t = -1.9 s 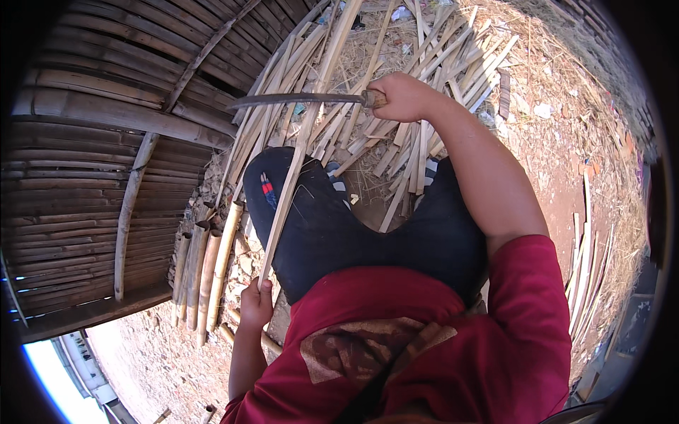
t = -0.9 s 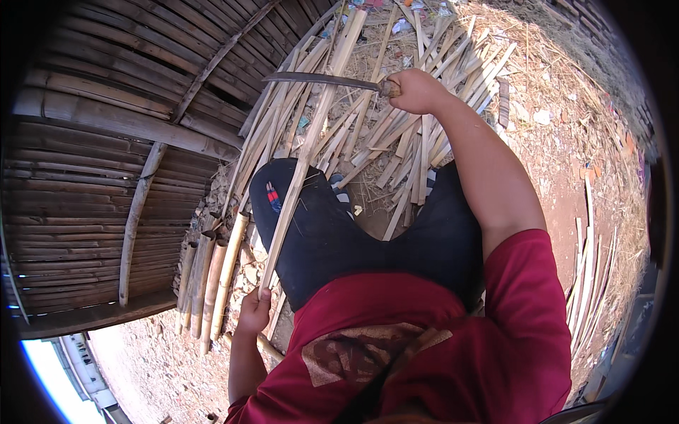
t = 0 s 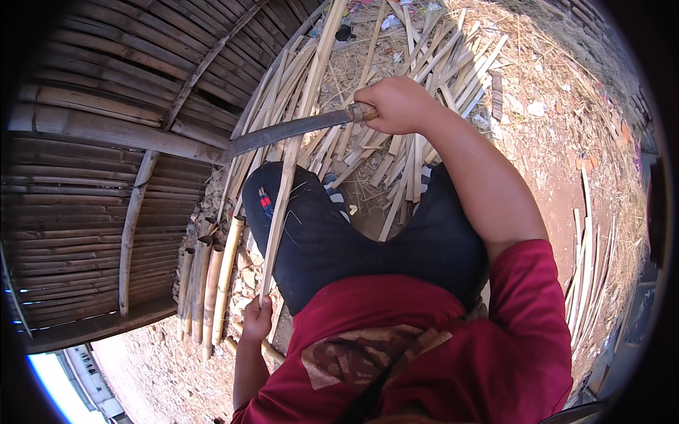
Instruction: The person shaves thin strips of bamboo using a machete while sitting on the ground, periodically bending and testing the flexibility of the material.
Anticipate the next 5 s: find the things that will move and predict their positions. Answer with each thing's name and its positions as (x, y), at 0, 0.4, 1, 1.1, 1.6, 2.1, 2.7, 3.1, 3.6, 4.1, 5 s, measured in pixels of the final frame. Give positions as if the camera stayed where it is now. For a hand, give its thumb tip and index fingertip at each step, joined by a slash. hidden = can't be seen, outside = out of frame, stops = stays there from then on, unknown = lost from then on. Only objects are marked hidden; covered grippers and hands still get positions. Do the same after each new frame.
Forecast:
machete with wooden handle: (306, 125) (334, 58) (329, 57) (342, 44) (343, 42) (302, 179) (304, 120) (296, 153) (294, 174) (293, 146) (299, 104)
long thin bamboo strip: (294, 146) (306, 148) (301, 148) (303, 148) (301, 147) (291, 150) (293, 157) (290, 157) (288, 153) (285, 159) (286, 151)
right hand: (373, 118)/(372, 108) (389, 88)/(389, 77) (387, 89)/(387, 81) (397, 81)/(396, 70) (397, 80)/(399, 70) (368, 143)/(366, 130) (378, 117)/(376, 106) (368, 134)/(364, 121) (364, 146)/(358, 136) (363, 134)/(362, 120) (369, 125)/(368, 113)

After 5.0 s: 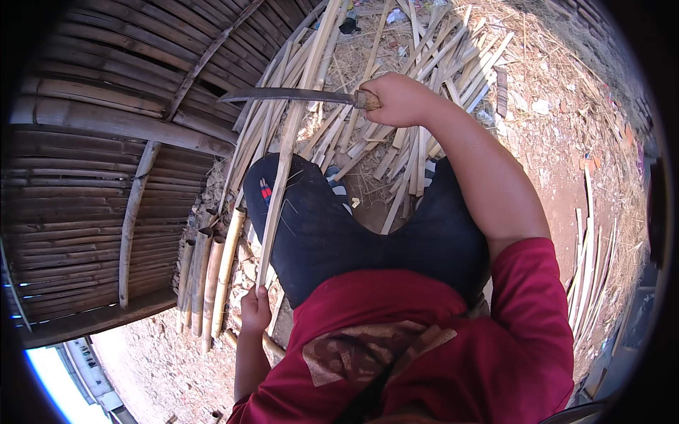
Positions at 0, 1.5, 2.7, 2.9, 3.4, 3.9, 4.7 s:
machete with wooden handle: (302, 94) (300, 118) (310, 101) (300, 106) (304, 90) (296, 125) (311, 90)

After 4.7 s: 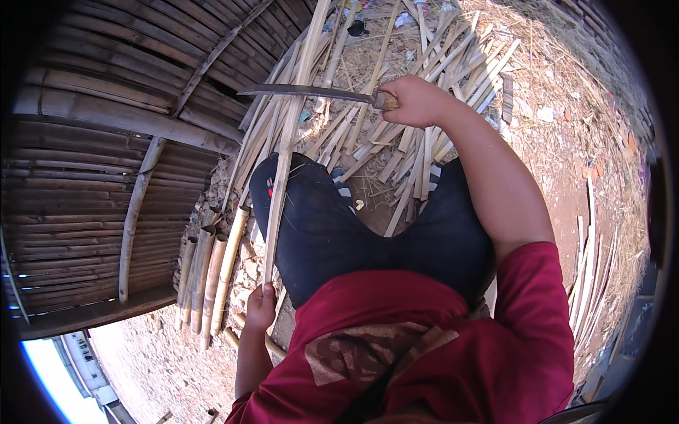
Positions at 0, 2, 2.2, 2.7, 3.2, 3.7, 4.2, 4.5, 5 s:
machete with wooden handle: (319, 92) (317, 85) (318, 88) (329, 58) (336, 51) (336, 52) (338, 51) (338, 66) (317, 73)
long thin bamboo strip: (287, 142) (293, 144) (300, 147) (311, 152) (289, 132) (279, 113) (256, 66) (258, 61) (251, 75)
left hand: (268, 284)/(271, 302) (267, 272)/(273, 291) (274, 279)/(266, 283) (249, 283)/(237, 282) (223, 205)/(205, 194) (168, 152)/(171, 152) (89, 122)/(144, 59) (138, 45)/(160, 46) (133, 74)/(142, 80)
right hand: (385, 119)/(383, 105) (378, 110)/(380, 99) (376, 108)/(378, 94) (381, 94)/(387, 81) (388, 88)/(394, 77) (382, 91)/(390, 78) (370, 94)/(383, 87) (369, 103)/(380, 98) (341, 118)/(352, 112)

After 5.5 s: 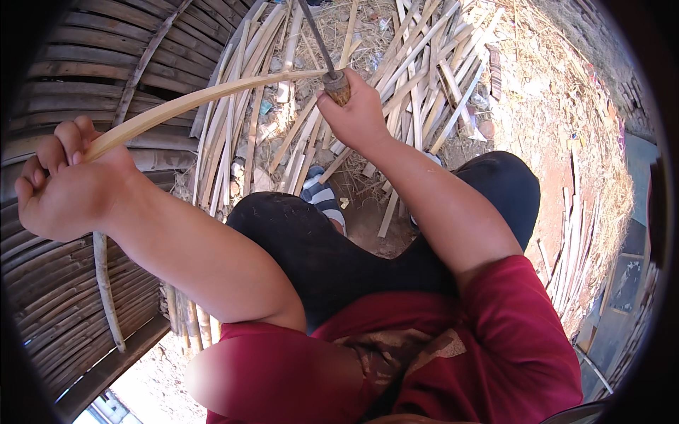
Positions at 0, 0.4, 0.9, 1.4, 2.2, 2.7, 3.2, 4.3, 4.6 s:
machete with wooden handle: (319, 39) (305, 68) (310, 86) (294, 87) (307, 75) (308, 81) (312, 93) (297, 88) (366, 19)
long thin bamboo strip: (209, 94) (217, 91) (219, 94) (227, 89) (227, 90) (219, 91) (216, 94) (229, 92) (208, 98)
left hand: (31, 174)/(42, 174) (32, 169)/(46, 167) (37, 171)/(49, 169) (36, 173)/(48, 171) (32, 152)/(35, 140) (40, 154)/(36, 134) (41, 154)/(39, 144) (26, 179)/(27, 160) unknown
right hand: (321, 102)/(329, 92) (322, 121)/(333, 114) (323, 130)/(333, 124) (315, 137)/(326, 129) (323, 122)/(333, 116) (323, 128)/(335, 121) (326, 137)/(337, 129) (314, 139)/(323, 130) (336, 61)/(337, 65)

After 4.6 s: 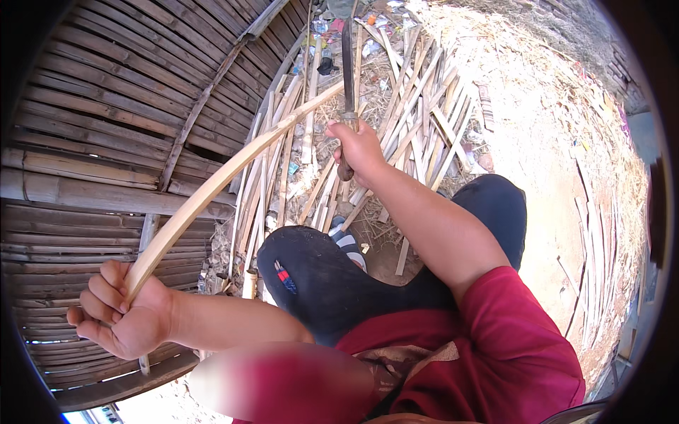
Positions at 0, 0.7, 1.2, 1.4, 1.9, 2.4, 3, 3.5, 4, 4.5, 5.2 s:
machete with wooden handle: (349, 90) (394, 47) (351, 80) (345, 92) (311, 197) (329, 151) (314, 227) (320, 242) (315, 188) (329, 201) (351, 127)
long thin bamboo strip: (246, 155) (353, 144) (342, 175) (342, 190) (330, 200) (316, 203) (314, 197) (315, 207) (318, 209) (321, 208) (331, 200)
left hand: (77, 318)/(75, 312) (238, 361)/(235, 347) (311, 316)/(285, 313) (316, 321)/(304, 330) (307, 334)/(301, 337) (308, 335)/(301, 338) (301, 333)/(300, 341) (304, 331)/(297, 337) (304, 328)/(296, 335) (302, 330)/(293, 336) (299, 330)/(287, 339)
right hand: (331, 126)/(335, 129) (375, 88)/(372, 89) (346, 146)/(350, 142) (341, 160)/(343, 152) (383, 177)/(359, 160) (404, 159)/(400, 144) (384, 194)/(373, 178) (386, 199)/(376, 187) (385, 173)/(380, 161) (399, 174)/(385, 151) (408, 145)/(403, 131)

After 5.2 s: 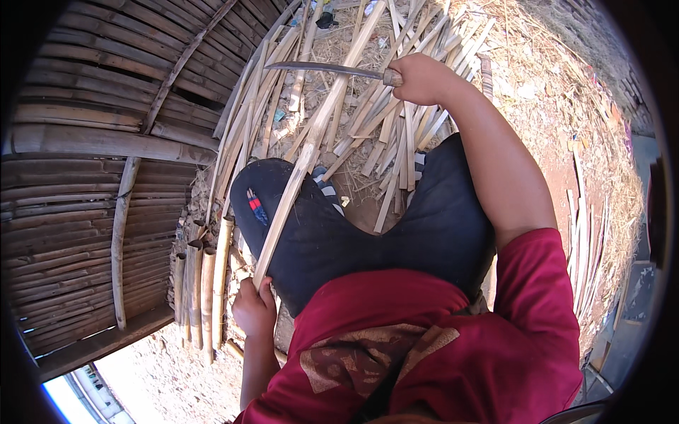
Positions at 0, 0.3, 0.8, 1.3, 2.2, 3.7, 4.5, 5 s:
machete with wooden handle: (338, 69) (324, 90) (313, 123) (306, 145) (297, 128) (292, 136) (325, 54) (338, 45)
long thin bamboo strip: (312, 143) (304, 149) (303, 152) (301, 156) (297, 146) (293, 148) (306, 134) (312, 125)
right hand: (397, 92)/(393, 79) (391, 105)/(387, 91) (383, 119)/(378, 102) (376, 136)/(369, 117) (369, 135)/(360, 121) (368, 133)/(361, 121) (385, 93)/(383, 79) (392, 87)/(396, 72)

